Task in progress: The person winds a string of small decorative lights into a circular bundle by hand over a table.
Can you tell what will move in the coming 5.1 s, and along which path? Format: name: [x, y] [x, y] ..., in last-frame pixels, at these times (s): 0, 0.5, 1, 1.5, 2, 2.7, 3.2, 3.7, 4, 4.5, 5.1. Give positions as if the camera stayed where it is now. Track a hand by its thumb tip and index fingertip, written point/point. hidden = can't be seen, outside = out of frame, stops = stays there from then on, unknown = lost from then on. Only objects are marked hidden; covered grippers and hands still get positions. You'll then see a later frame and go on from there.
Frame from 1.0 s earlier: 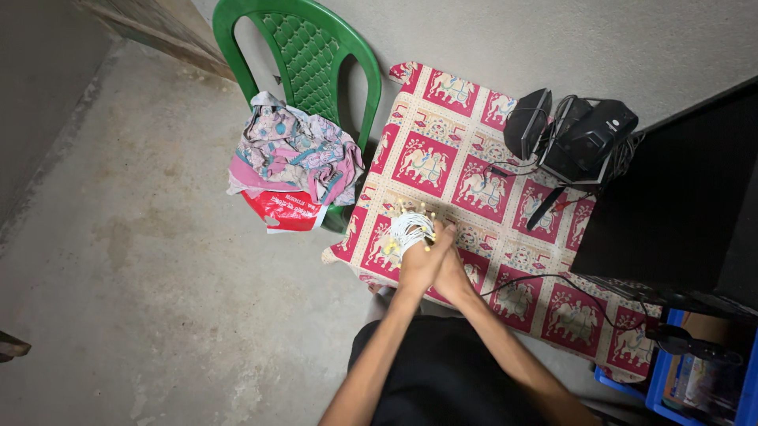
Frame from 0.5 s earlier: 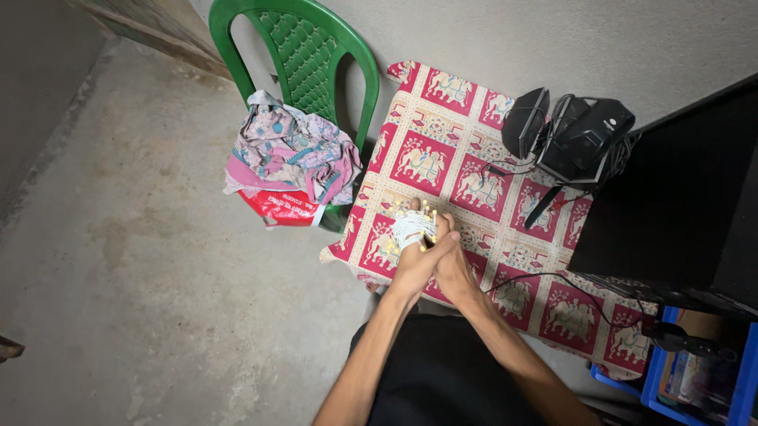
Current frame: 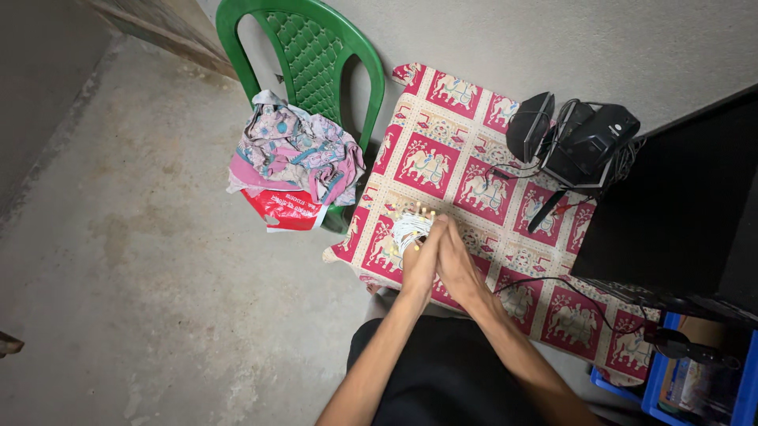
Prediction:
coiled white string lights: [411, 231] [415, 230] [416, 233] [414, 238] [419, 234] [457, 230] [479, 198] [467, 200] [459, 203] [458, 224] [459, 231]
left hand: [442, 226]/[442, 220] [426, 240]/[434, 233] [426, 235]/[441, 235] [429, 239]/[436, 242] [441, 248]/[444, 246] [418, 242]/[406, 210] [427, 230]/[436, 235] [457, 223]/[457, 217] [449, 224]/[459, 223] [449, 239]/[460, 249] [448, 240]/[443, 247]
right hand: [435, 241]/[430, 217] [439, 248]/[432, 220] [439, 243]/[433, 218] [435, 247]/[429, 221] [441, 248]/[434, 217] [475, 227]/[470, 206] [490, 199]/[492, 186] [471, 210]/[474, 198] [465, 214]/[480, 200] [464, 233]/[474, 227] [461, 240]/[471, 236]

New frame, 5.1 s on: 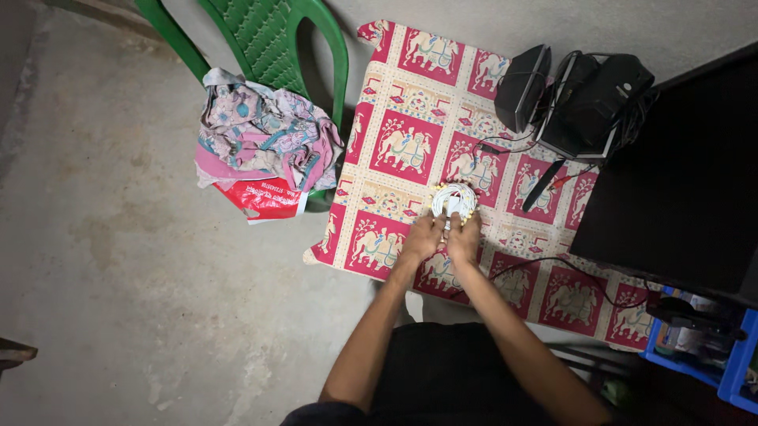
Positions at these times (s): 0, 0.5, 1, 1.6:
coiled white string lights: [454, 204] [451, 206] [442, 188] [427, 126]
left hand: [443, 215]/[438, 221] [443, 220]/[424, 224] [428, 201]/[426, 202] [410, 144]/[411, 141]
right hand: [456, 214]/[467, 207] [455, 212]/[484, 197] [444, 191]/[461, 174] [431, 129]/[448, 111]

